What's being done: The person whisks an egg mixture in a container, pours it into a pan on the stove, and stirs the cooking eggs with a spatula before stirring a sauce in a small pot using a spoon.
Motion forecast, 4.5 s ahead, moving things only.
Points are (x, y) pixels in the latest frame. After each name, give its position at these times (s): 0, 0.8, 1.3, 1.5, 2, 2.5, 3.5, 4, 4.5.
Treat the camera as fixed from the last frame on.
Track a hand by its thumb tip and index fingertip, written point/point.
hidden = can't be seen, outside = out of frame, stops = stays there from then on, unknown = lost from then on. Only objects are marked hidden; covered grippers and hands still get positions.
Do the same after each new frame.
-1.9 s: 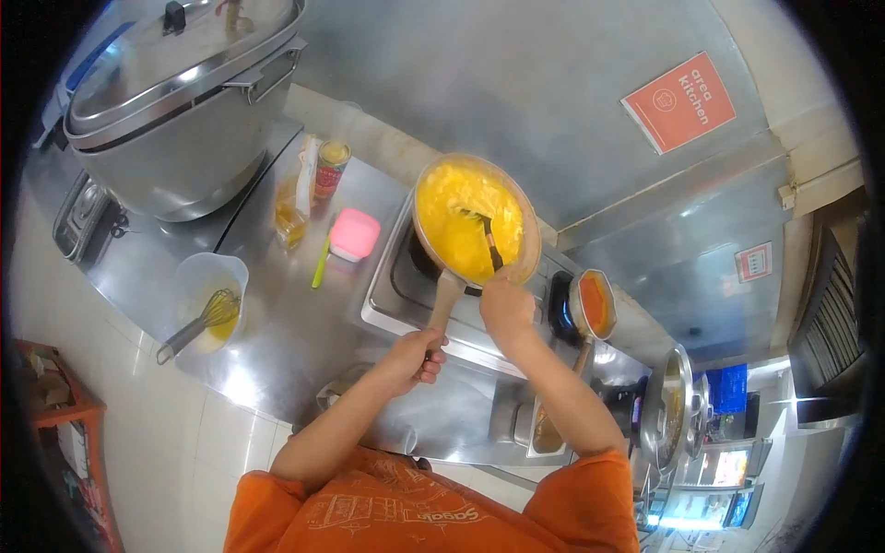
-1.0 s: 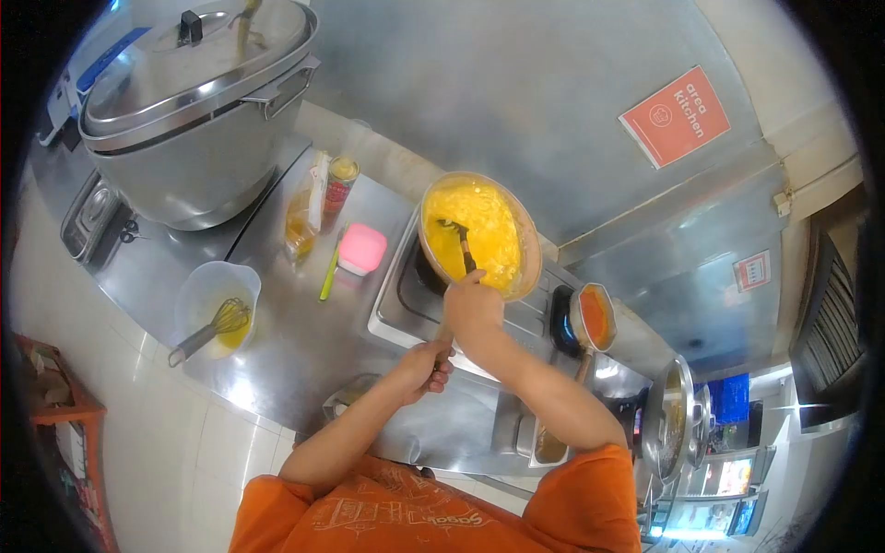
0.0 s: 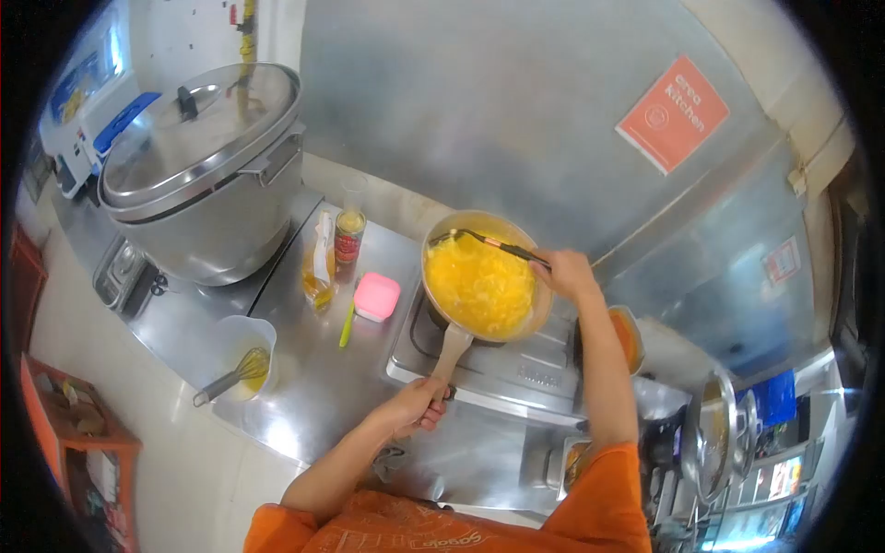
black slotted spatula: (498, 245) (546, 292) (540, 298) (545, 286) (495, 310) (553, 296) (498, 326) (488, 333) (488, 333)
left hand: (445, 379)/(444, 393) (443, 374)/(448, 388) (445, 374)/(450, 387) (446, 374)/(450, 388) (447, 374)/(452, 388) (447, 374)/(450, 388) (452, 387)/(457, 402) (412, 400)/(428, 410) (494, 458)/(491, 459)
right hand: (535, 262)/(536, 253) (587, 323)/(590, 307) (564, 329)/(555, 305) (578, 313)/(580, 300) (510, 357)/(518, 360) (583, 281)/(589, 285) (497, 390)/(517, 361) (577, 475)/(577, 475) (600, 456)/(599, 460)

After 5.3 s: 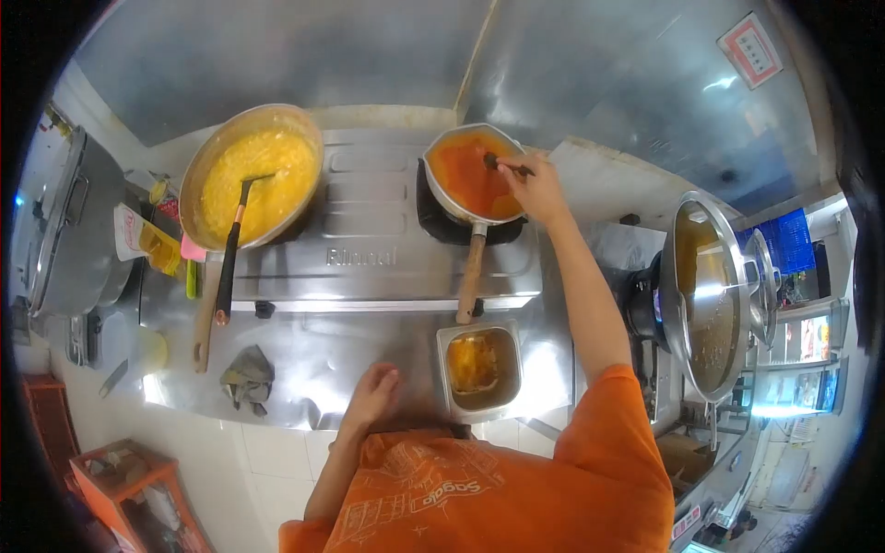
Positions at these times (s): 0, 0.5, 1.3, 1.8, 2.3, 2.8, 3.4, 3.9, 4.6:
dark long-handled spoon: (510, 166) (511, 199) (501, 159) (493, 205) (506, 166) (524, 202) (489, 155) (486, 201) (493, 157)
left hand: (391, 369)/(394, 367) (320, 372)/(313, 366) (269, 396)/(251, 387) stops
right hand: (505, 163)/(505, 157) (498, 200)/(497, 194) (493, 155)/(496, 154) (487, 205)/(487, 200) (504, 169)/(502, 162) (515, 197)/(519, 194) (480, 150)/(485, 151) (477, 201)/(478, 194) (485, 150)/(488, 148)

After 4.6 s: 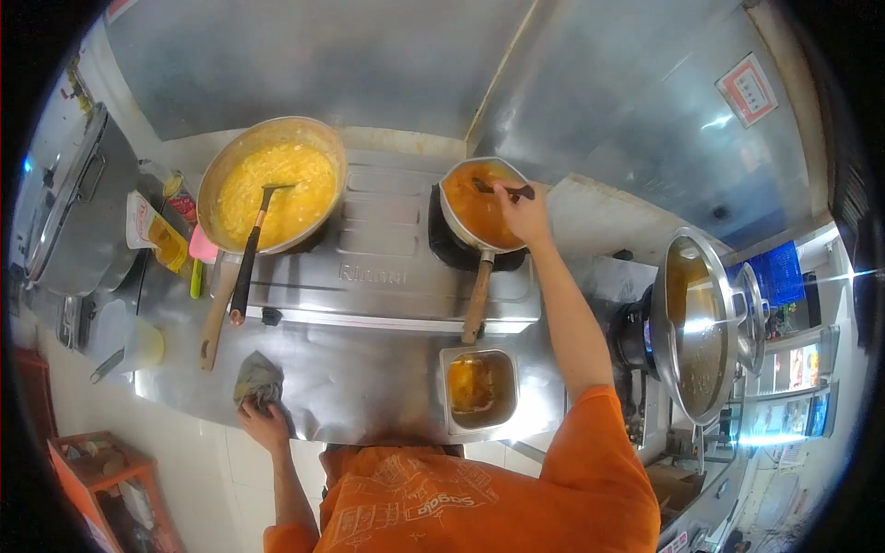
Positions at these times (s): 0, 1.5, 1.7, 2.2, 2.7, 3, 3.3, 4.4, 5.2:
dark long-handled spoon: (505, 189) (510, 208) (519, 192) (514, 206) (511, 221) (526, 210) (544, 227) (501, 421) (480, 414)
gray cleaning cloth: (259, 383) (259, 383) (259, 383) (259, 383) (259, 383) (270, 385) (300, 390) (565, 357) (526, 355)
left hand: (267, 400)/(249, 395) (266, 403)/(247, 395) (266, 403)/(246, 395) (265, 403)/(246, 394) (265, 404)/(248, 395) (280, 403)/(265, 397) (308, 406)/(296, 400) (494, 413)/(498, 390) (435, 404)/(435, 382)
right hand: (499, 183)/(501, 181) (501, 198)/(503, 200) (514, 184)/(514, 185) (509, 209)/(506, 202) (507, 217)/(507, 210) (532, 226)/(525, 211) (546, 234)/(548, 223) (575, 350)/(596, 328) (530, 378)/(532, 352)

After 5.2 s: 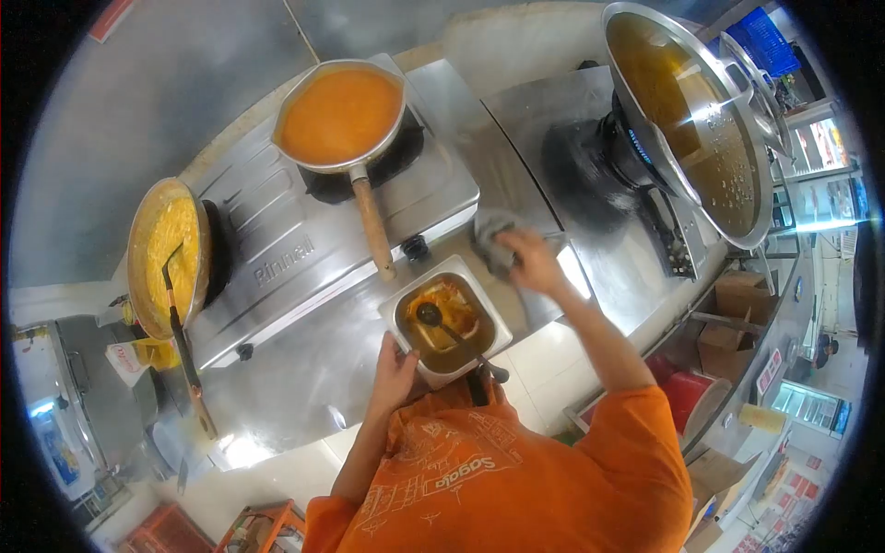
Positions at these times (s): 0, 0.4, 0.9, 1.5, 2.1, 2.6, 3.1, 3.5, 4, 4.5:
black slotted spatula: (174, 312) (174, 312) (174, 312) (163, 290) (165, 297) (143, 353) (166, 245) (151, 239) (139, 245) (156, 341)
dark long-handled spoon: (462, 341) (408, 362) (411, 345) hidden hidden (347, 388) stops
square steel food container: (445, 321) (377, 354) (392, 343) (351, 369) stops
gray cleaning cloth: (495, 241) (445, 297) (517, 236) (430, 311) stops
left hand: (415, 350)/(405, 326) (356, 385)/(341, 358) (377, 361)/(365, 340) (183, 410)/(193, 397) (189, 399)/(194, 389) (186, 392)/(192, 384) (182, 391)/(191, 384) (188, 387)/(194, 382) stops
right hand: (510, 266)/(497, 236) (436, 275)/(426, 250) (506, 271)/(513, 240) (174, 338)/(161, 303) (181, 347)/(166, 318) (126, 385)/(123, 355) (168, 275)/(153, 252) (122, 250)/(131, 231) (129, 250)/(128, 237) (155, 382)/(144, 349)

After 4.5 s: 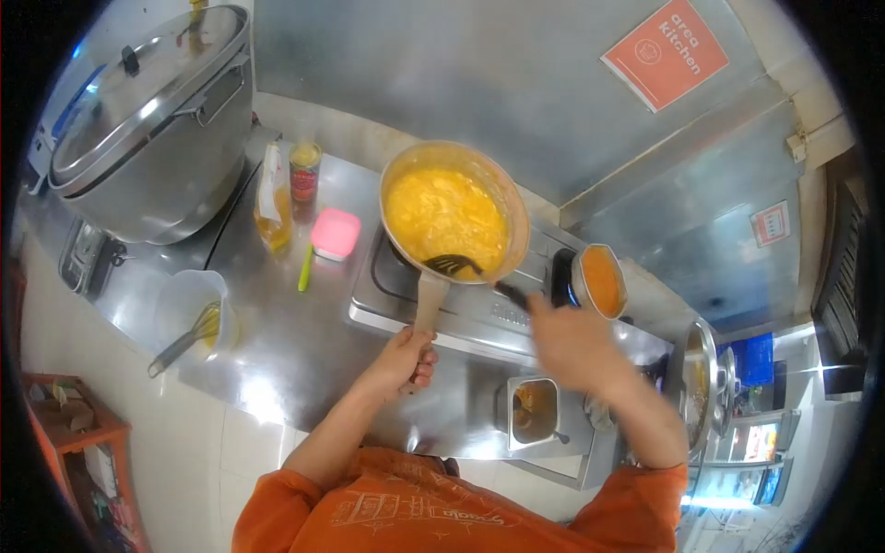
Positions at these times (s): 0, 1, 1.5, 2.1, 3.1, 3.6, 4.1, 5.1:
black slotted spatula: (495, 283) (495, 285) (496, 208) (516, 243) (486, 181) (527, 218) (460, 254) (442, 236)
right hand: (544, 329)/(545, 296) (523, 343)/(527, 308) (523, 243)/(527, 222) (538, 286)/(532, 258) (516, 207)/(522, 196) (577, 268)/(575, 242) (469, 319)/(481, 281) (444, 291)/(460, 250)

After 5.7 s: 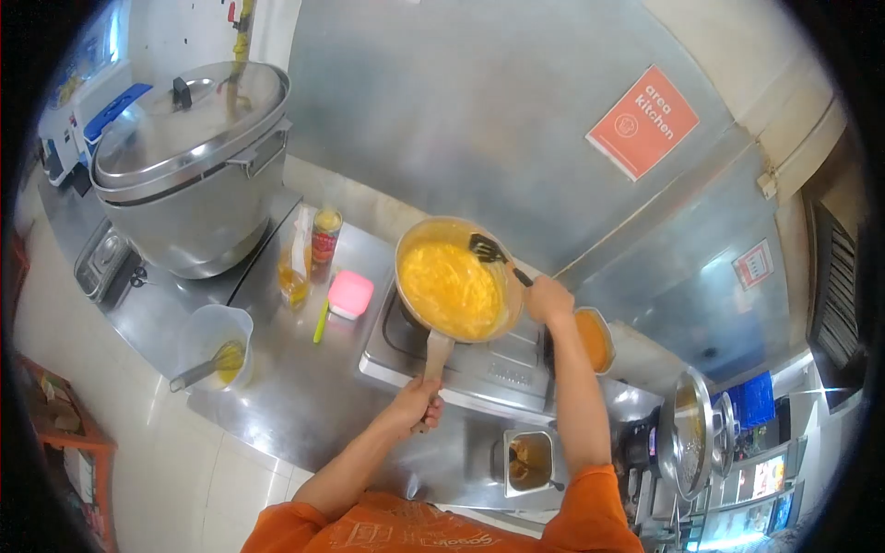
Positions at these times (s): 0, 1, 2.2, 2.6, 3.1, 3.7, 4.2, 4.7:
black slotted spatula: (512, 267) (524, 323) (481, 288) (459, 319) (453, 277) (503, 292) (518, 271) (472, 252)
right hand: (530, 283)/(536, 287) (553, 348)/(552, 332) (482, 323)/(494, 306) (499, 345)/(504, 346) (450, 311)/(460, 297) (522, 284)/(537, 295) (538, 270)/(542, 272) (509, 268)/(508, 259)

